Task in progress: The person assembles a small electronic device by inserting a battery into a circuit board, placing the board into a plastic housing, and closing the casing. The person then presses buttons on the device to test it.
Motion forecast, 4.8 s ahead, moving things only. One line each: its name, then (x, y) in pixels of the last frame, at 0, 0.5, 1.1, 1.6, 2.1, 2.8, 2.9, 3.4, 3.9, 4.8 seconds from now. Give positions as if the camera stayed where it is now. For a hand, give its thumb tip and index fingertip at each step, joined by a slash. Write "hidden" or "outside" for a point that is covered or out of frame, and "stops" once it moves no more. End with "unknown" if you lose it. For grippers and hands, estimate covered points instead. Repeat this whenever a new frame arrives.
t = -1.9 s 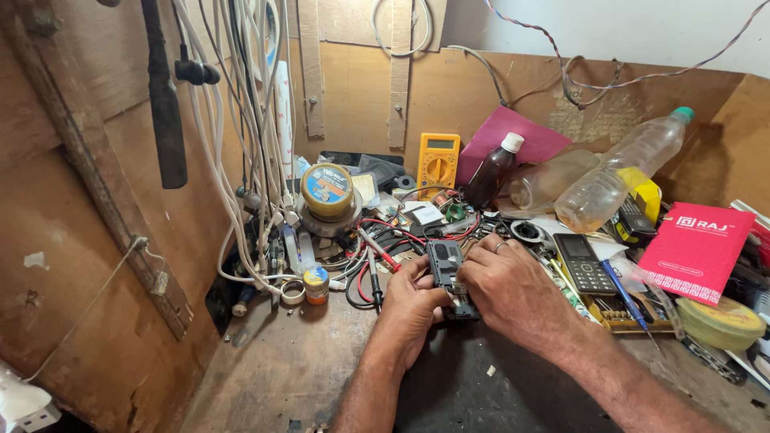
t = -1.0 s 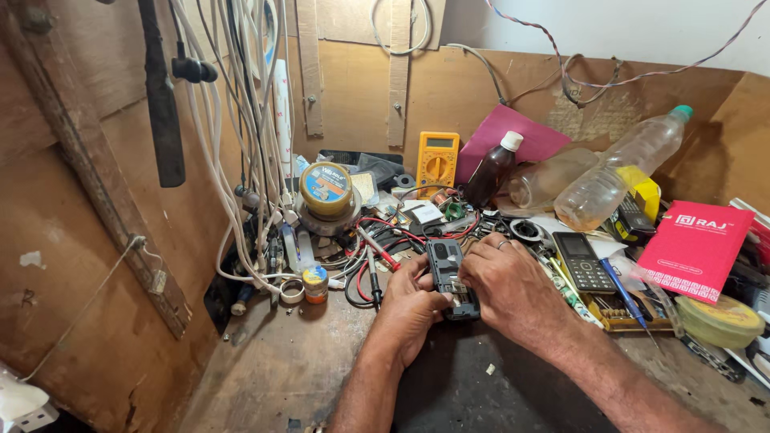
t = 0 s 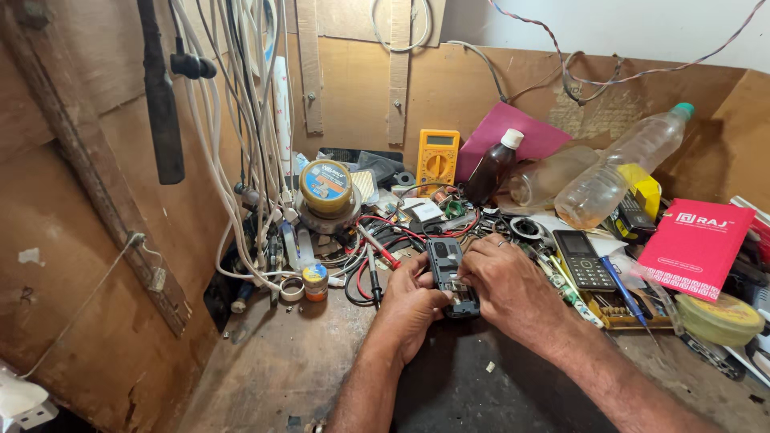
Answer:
black keypad phone without back cover: (452, 278) (454, 278) (463, 280) (465, 297) (464, 299) (463, 300) (462, 300) (455, 290) (474, 269) (469, 278)
left hand: (451, 300)/(443, 252) (451, 299)/(443, 254) (456, 303)/(450, 253) (448, 256)/(450, 252) (449, 262)/(453, 259) (449, 263)/(449, 260) (448, 264)/(448, 261) (434, 261)/(436, 257) (447, 259)/(437, 226) (444, 255)/(437, 245)
right hand: (471, 280)/(470, 275) (473, 278)/(473, 271) (480, 245)/(466, 259) (471, 258)/(466, 265) (472, 252)/(465, 258) (469, 261)/(468, 268) (468, 261)/(470, 267) (475, 259)/(465, 267) (494, 291)/(499, 275) (498, 288)/(495, 276)

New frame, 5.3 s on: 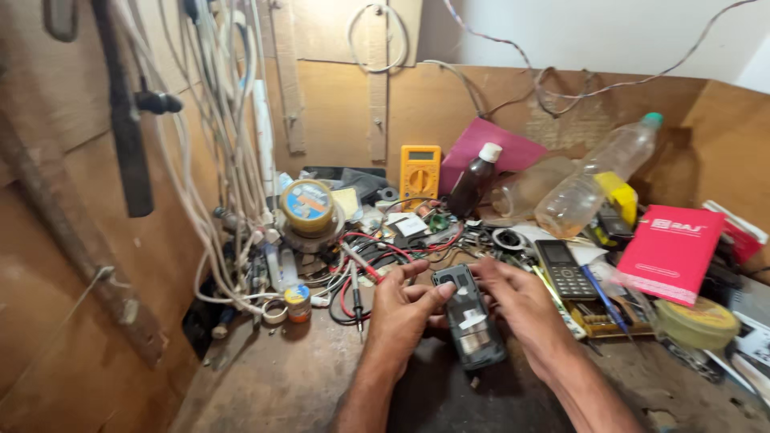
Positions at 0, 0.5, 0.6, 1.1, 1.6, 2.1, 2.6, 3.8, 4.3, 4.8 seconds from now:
black keypad phone without back cover: (469, 316) (468, 286) (463, 285) (461, 285) (459, 277) (463, 278) (460, 284) stops
left hand: (447, 287)/(427, 264) (442, 283)/(449, 279) (443, 283)/(445, 271) (444, 287)/(441, 260) (429, 281)/(429, 272) (447, 297)/(451, 272) (451, 309)/(450, 278) (452, 320)/(453, 278) (455, 323)/(457, 279) (453, 326)/(457, 280)
right hand: (489, 266)/(466, 280) (506, 264)/(494, 269) (505, 268)/(493, 272) (490, 274)/(482, 265) (490, 277)/(483, 257) (513, 253)/(488, 264) (496, 253)/(474, 240) stops

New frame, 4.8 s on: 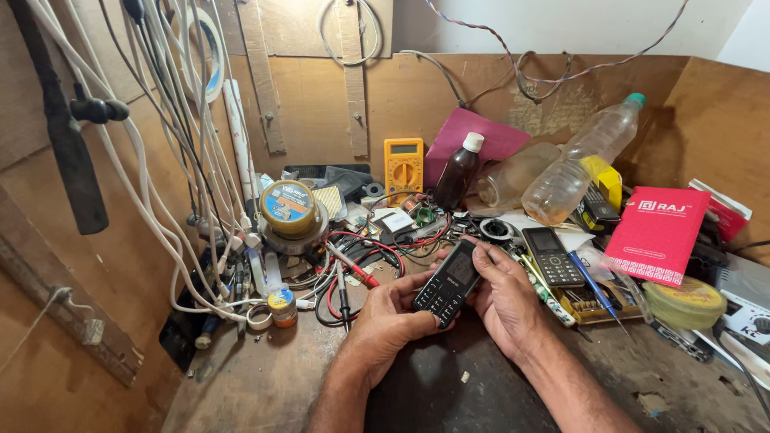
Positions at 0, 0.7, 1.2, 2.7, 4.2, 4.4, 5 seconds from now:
black keypad phone without back cover: (449, 284) (453, 286) (455, 287) (452, 286) (428, 275) (430, 277) (435, 281)
left hand: (439, 325)/(443, 276) (437, 322)/(448, 272) (433, 316)/(445, 276) (472, 318)/(437, 270) (407, 277)/(430, 268) (409, 277)/(434, 271) (416, 280)/(441, 279)
right hand: (479, 246)/(460, 236) (482, 248)/(461, 240) (483, 248)/(461, 240) (479, 248)/(464, 236) (436, 287)/(441, 264) (436, 292)/(442, 271) (436, 281)/(468, 242)

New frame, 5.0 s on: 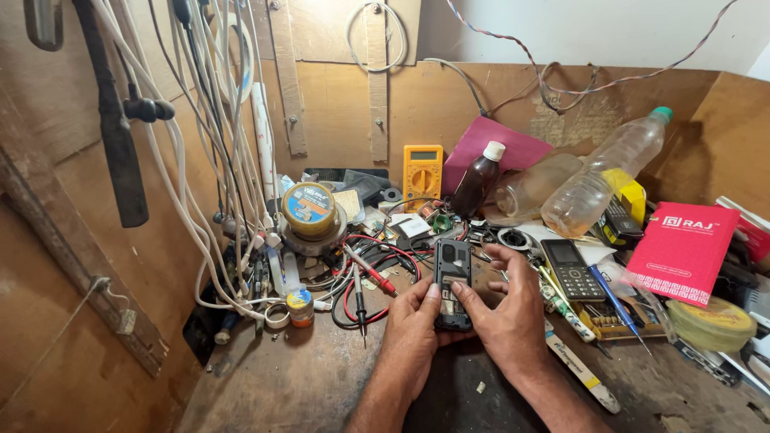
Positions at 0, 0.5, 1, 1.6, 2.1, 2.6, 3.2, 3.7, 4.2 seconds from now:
black keypad phone without back cover: (454, 285) (452, 283) (436, 282) (436, 281) (436, 280) (439, 282) (434, 280) (443, 274) (439, 279)
left hand: (435, 284)/(459, 284) (434, 282)/(455, 276) (423, 283)/(434, 265) (422, 283)/(431, 264) (422, 282)/(430, 262) (423, 283)/(434, 265) (423, 281)/(434, 265) (429, 278)/(440, 262) (425, 281)/(435, 266)
right hand: (455, 286)/(489, 249) (454, 280)/(508, 252) (443, 306)/(442, 275) (439, 308)/(436, 276) (432, 313)/(432, 275) (435, 314)/(435, 277) (448, 300)/(447, 275) (436, 308)/(441, 274) (446, 309)/(451, 274)

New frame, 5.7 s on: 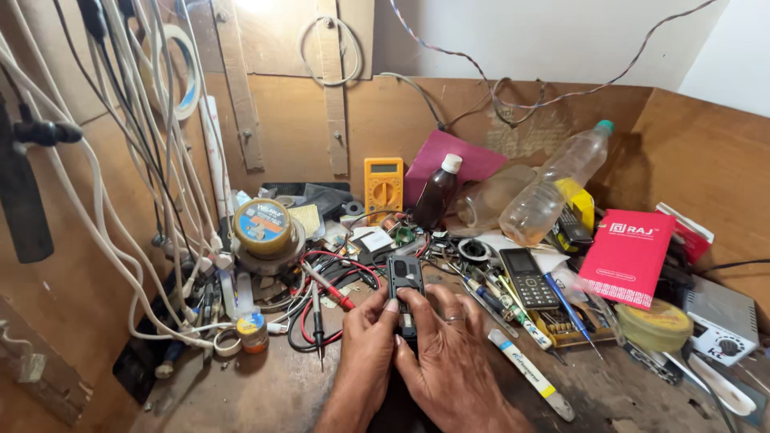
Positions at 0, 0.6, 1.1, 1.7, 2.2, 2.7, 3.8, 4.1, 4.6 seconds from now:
black keypad phone without back cover: (407, 297) (406, 300) (407, 304) (405, 305) (410, 309) (416, 309) (408, 303) stops
left hand: (397, 304)/(406, 287) (396, 302)/(404, 289) (403, 306)/(402, 291) (399, 304)/(401, 293) (405, 308)/(408, 291) (408, 316)/(415, 294) stops
right hand: (397, 341)/(409, 291) (399, 338)/(409, 295) (418, 321)/(427, 286) (432, 309)/(430, 296) (424, 283)/(429, 286) (420, 287)/(429, 283) (426, 343)/(410, 301) (424, 341)/(407, 299) (416, 339)/(410, 303)

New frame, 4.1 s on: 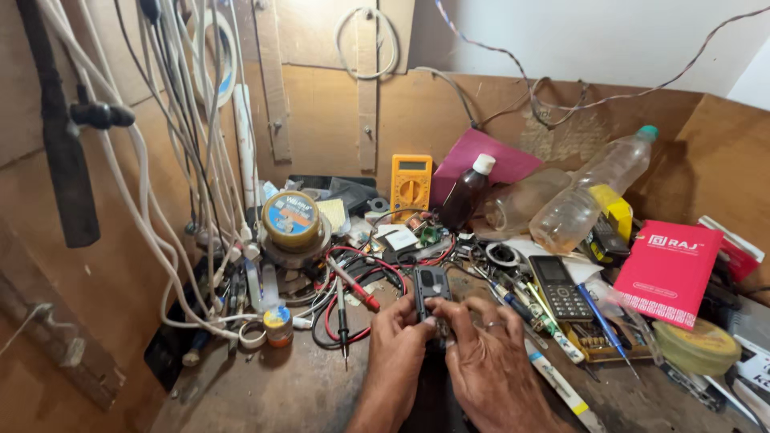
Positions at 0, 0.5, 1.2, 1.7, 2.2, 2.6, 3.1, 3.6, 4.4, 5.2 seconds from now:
right hand: (452, 346)/(436, 303) (444, 344)/(439, 307) (463, 287)/(469, 284) (448, 283)/(454, 281) (448, 303)/(452, 304) (439, 307)/(451, 305) (438, 307)/(451, 305) (436, 309)/(449, 308) (461, 323)/(457, 309) (439, 339)/(436, 306)

